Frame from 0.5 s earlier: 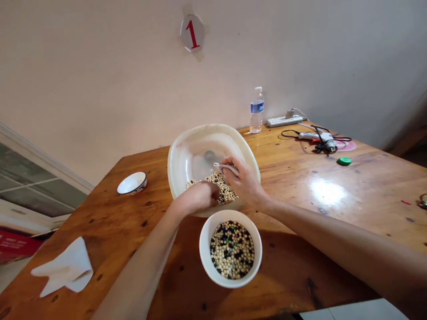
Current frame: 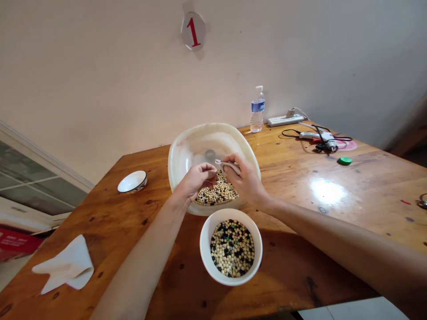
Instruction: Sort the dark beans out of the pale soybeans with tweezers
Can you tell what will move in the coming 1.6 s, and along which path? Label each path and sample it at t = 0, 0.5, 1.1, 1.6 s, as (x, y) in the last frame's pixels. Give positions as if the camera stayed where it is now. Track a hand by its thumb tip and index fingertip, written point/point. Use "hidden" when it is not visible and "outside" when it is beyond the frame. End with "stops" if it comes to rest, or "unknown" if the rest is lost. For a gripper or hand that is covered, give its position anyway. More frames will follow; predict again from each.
left hand: (218, 174)/(215, 174) (224, 175)/(223, 178) (208, 200)/(214, 204) (218, 179)/(217, 178)

